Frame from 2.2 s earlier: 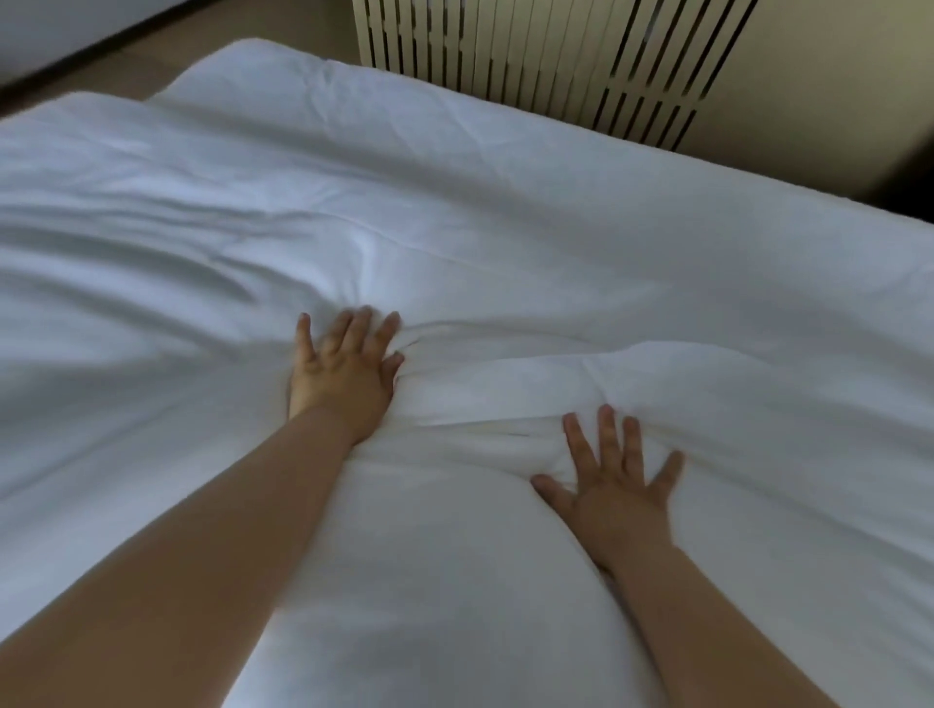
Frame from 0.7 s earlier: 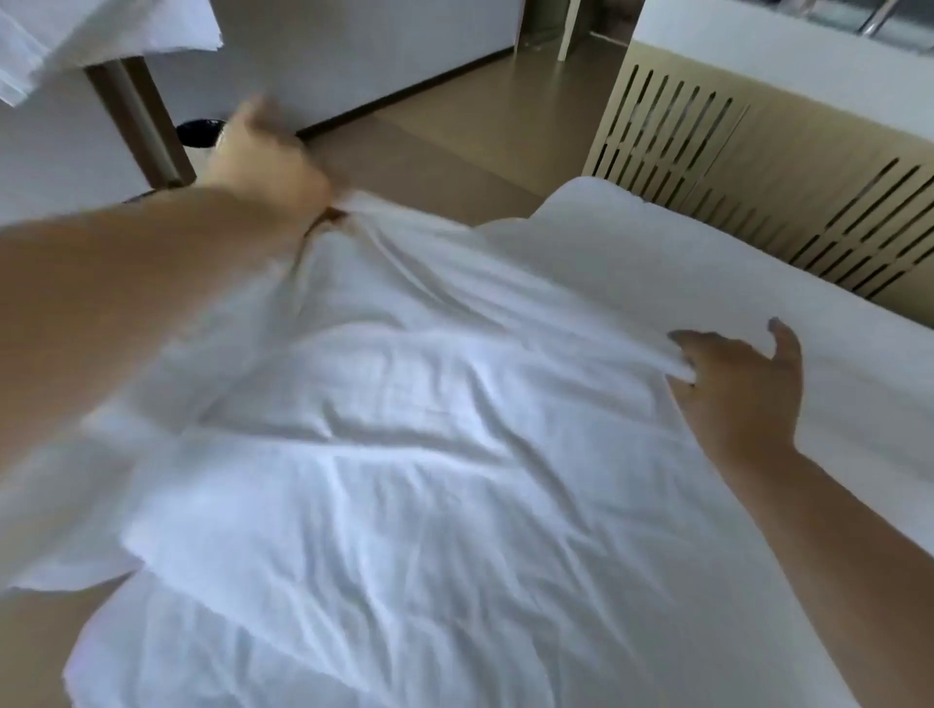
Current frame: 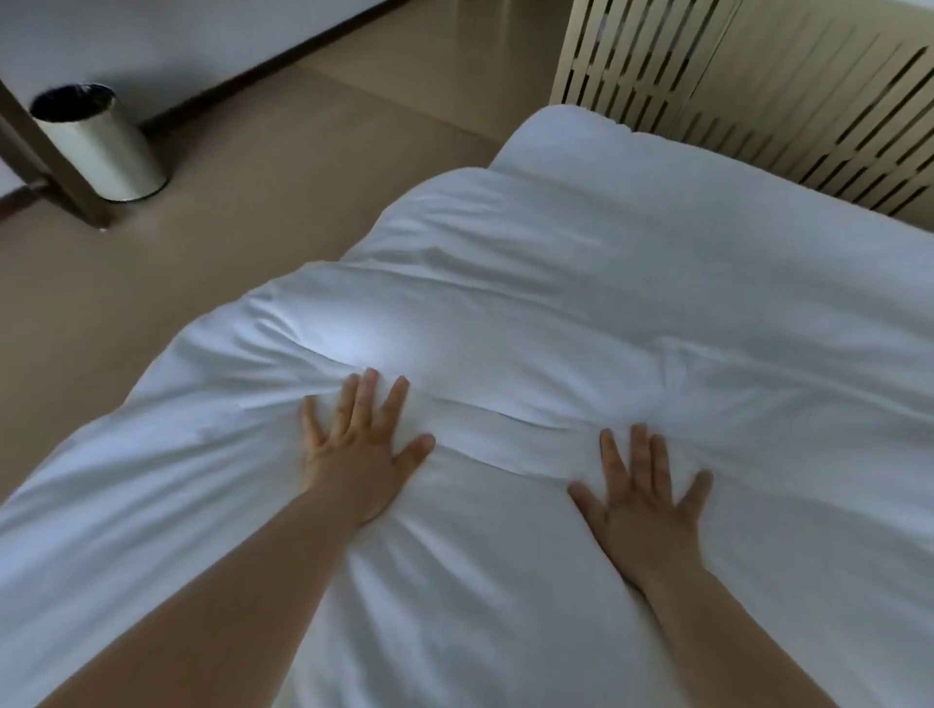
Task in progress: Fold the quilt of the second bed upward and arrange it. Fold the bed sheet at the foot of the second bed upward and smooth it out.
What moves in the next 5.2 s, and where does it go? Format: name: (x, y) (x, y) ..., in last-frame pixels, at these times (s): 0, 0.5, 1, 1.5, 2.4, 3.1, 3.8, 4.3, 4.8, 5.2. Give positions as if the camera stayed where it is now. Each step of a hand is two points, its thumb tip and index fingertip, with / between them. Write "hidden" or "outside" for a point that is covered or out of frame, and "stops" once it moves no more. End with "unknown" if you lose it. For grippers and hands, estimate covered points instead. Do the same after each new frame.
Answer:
white quilt: (642, 489) (654, 499) (542, 484) (630, 557) (594, 496) (415, 332) (573, 278) (577, 296) (342, 371) (424, 545)
left hand: (426, 428)/(397, 366) (430, 425)/(403, 365) (354, 484)/(394, 414) (319, 500)/(369, 428) (310, 314)/(389, 319) (383, 148)/(413, 130) (512, 157)/(493, 169) (443, 167)/(475, 203) (335, 214)/(379, 216) (323, 264)/(396, 252)
right hand: (573, 472)/(612, 417) (573, 478)/(608, 421) (517, 533)/(570, 502) (286, 583)/(393, 578) (203, 530)/(279, 561) (35, 505)/outside (137, 433)/(129, 433) (256, 407)/(233, 458) outside outside

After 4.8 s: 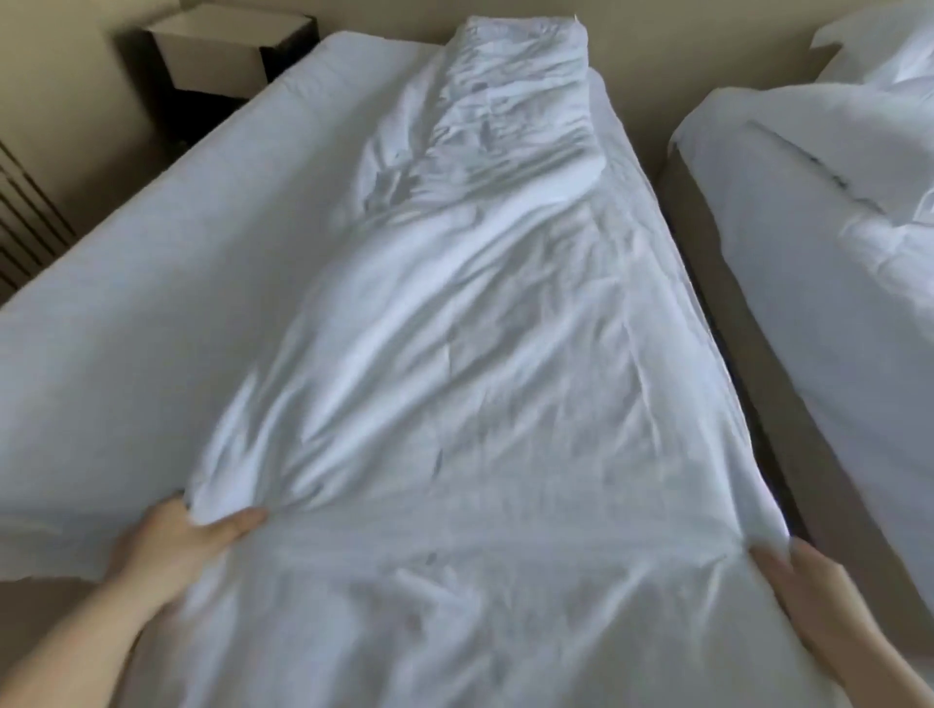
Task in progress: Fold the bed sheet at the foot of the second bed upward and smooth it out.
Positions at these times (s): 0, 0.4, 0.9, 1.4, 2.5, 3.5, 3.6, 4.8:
white quilt: (489, 336) (517, 328) (521, 311) (525, 296) (569, 262) (537, 162) (533, 166) (446, 198)
left hand: (281, 516)/(231, 519) (332, 519)/(261, 504) unknown
right hand: (738, 531)/(733, 569) (675, 532)/(692, 531) unknown

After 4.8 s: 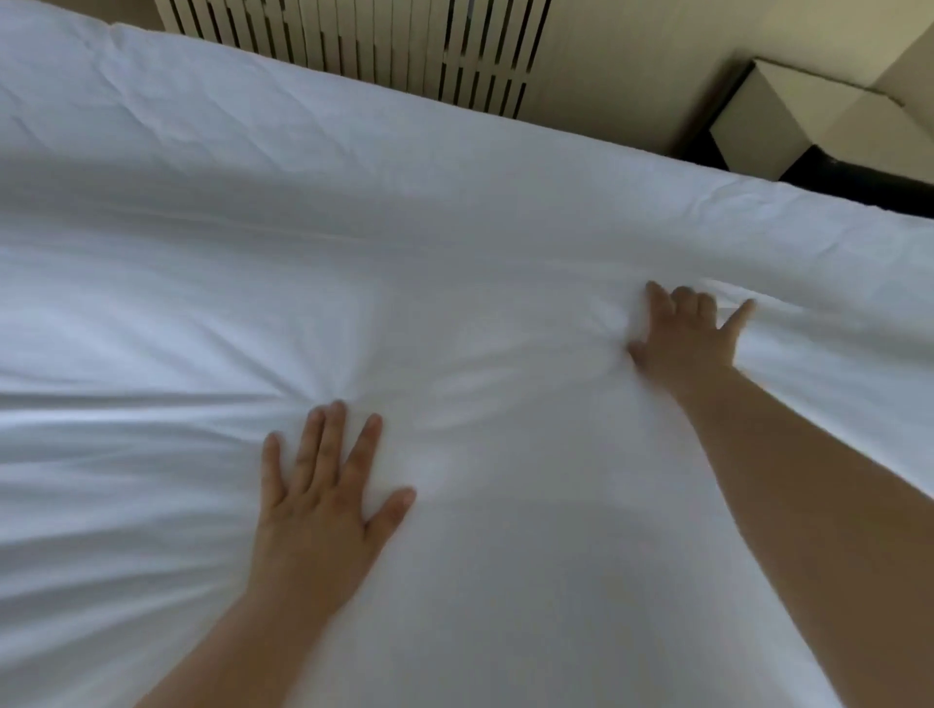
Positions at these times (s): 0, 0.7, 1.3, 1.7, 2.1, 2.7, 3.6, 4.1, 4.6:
white quilt: (409, 467) (486, 514) outside outside outside outside outside outside outside
left hand: (404, 462)/(365, 423) (403, 468)/(355, 407) outside outside outside outside outside outside outside
right hand: (639, 328)/(653, 288) (789, 589)/(834, 556) outside outside outside outside outside outside outside

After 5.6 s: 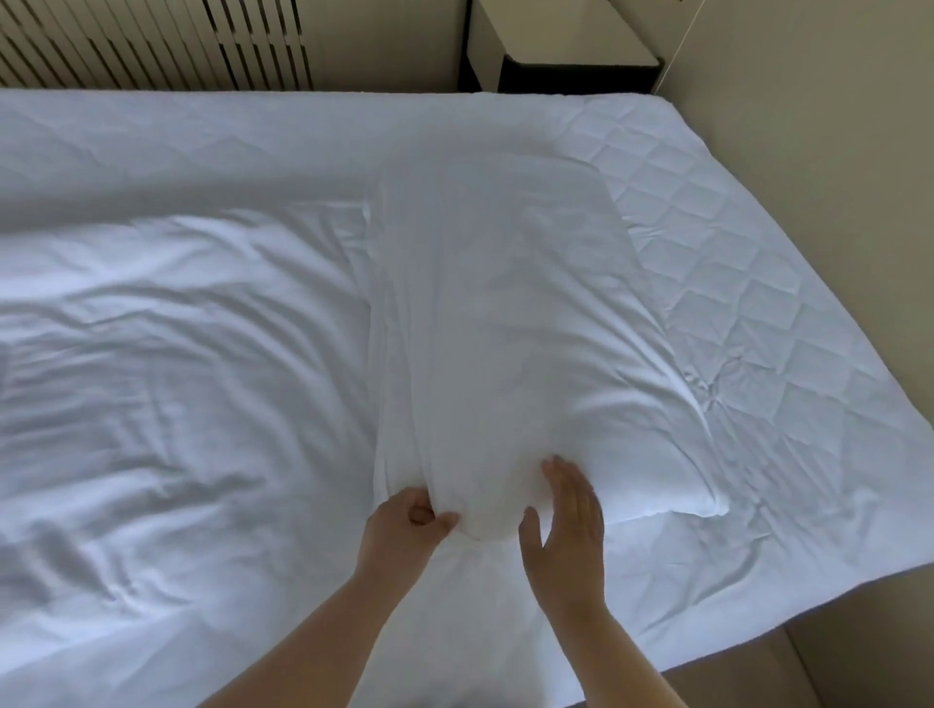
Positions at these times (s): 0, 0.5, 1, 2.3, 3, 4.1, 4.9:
white quilt: (336, 380) (343, 392) (317, 399) (314, 375) (293, 364) (188, 366) (214, 350)
left hand: (454, 507)/(444, 508) (469, 535)/(482, 543) (444, 489)/(439, 469) (368, 406)/(337, 397) (385, 342)/(380, 327) (193, 289)/(174, 327) (149, 189)/(145, 200)
right hand: (529, 504)/(540, 460) (539, 498)/(542, 450) (542, 440)/(544, 398) (536, 471)/(527, 435) (513, 363)/(542, 320) (340, 298)/(381, 262) (370, 315)/(390, 310)

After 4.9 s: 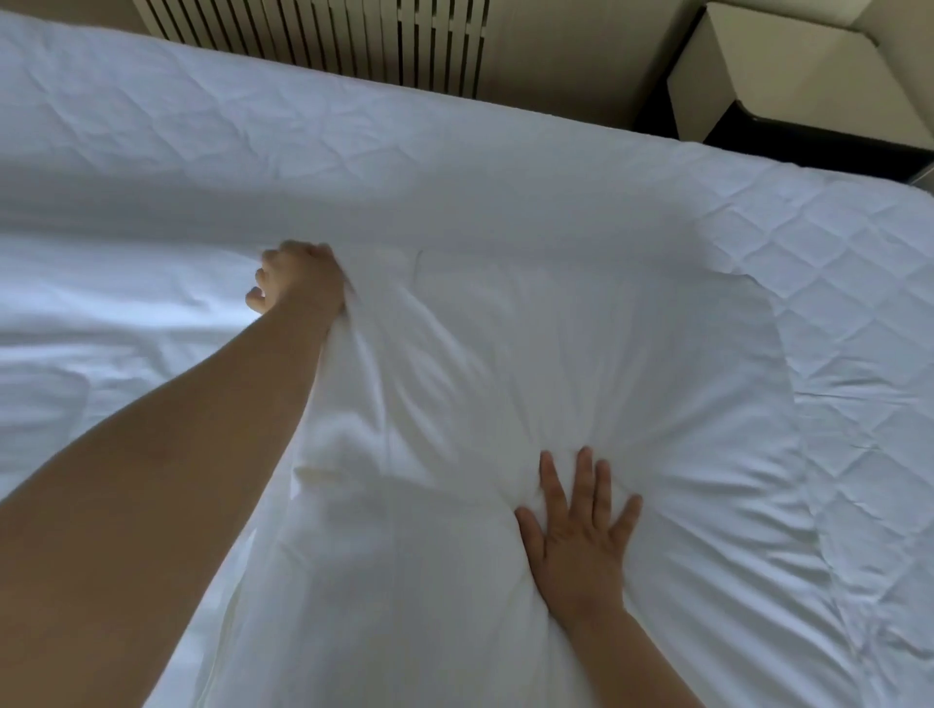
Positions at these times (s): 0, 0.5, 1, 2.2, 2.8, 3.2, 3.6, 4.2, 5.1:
white quilt: (321, 482) (269, 535) (244, 621) outside (364, 329) (364, 329) outside outside hidden
left hand: (301, 241)/(292, 245) (324, 420)/(296, 421) (217, 593)/(211, 578) outside outside outside outside outside unknown
right hand: (531, 484)/(548, 459) (526, 521)/(557, 447) (594, 694)/(594, 643) outside outside outside outside outside outside

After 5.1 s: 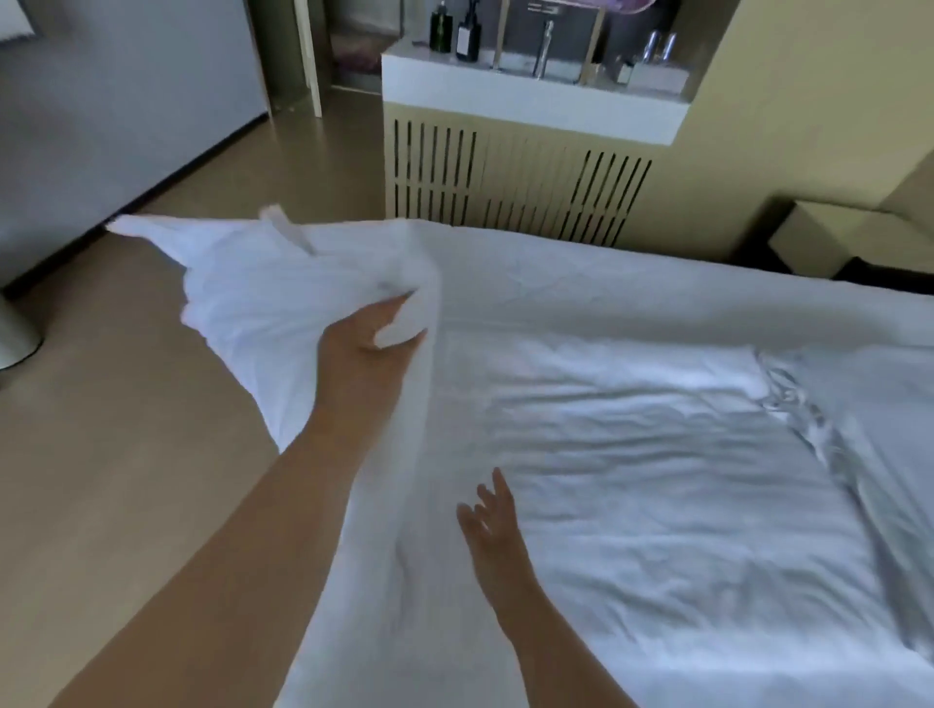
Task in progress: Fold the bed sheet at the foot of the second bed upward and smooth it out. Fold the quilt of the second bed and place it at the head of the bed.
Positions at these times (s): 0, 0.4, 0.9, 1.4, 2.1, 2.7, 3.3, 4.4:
white quilt: (584, 489) (779, 493) (759, 488) (761, 462) (754, 470) (870, 498) (833, 487) outside
left hand: (421, 311)/(429, 284) (761, 687)/(770, 664) (625, 523)/(567, 519) (623, 453)/(573, 432) (619, 483)/(573, 468) (809, 526)/(756, 520) (763, 516)/(715, 503) outside
right hand: (436, 502)/(482, 466) (920, 622)/(854, 609) (698, 496)/(721, 476) (767, 520)/(756, 552) (712, 452)/(703, 427) (866, 543)/(871, 512) (870, 502)/(848, 475) outside

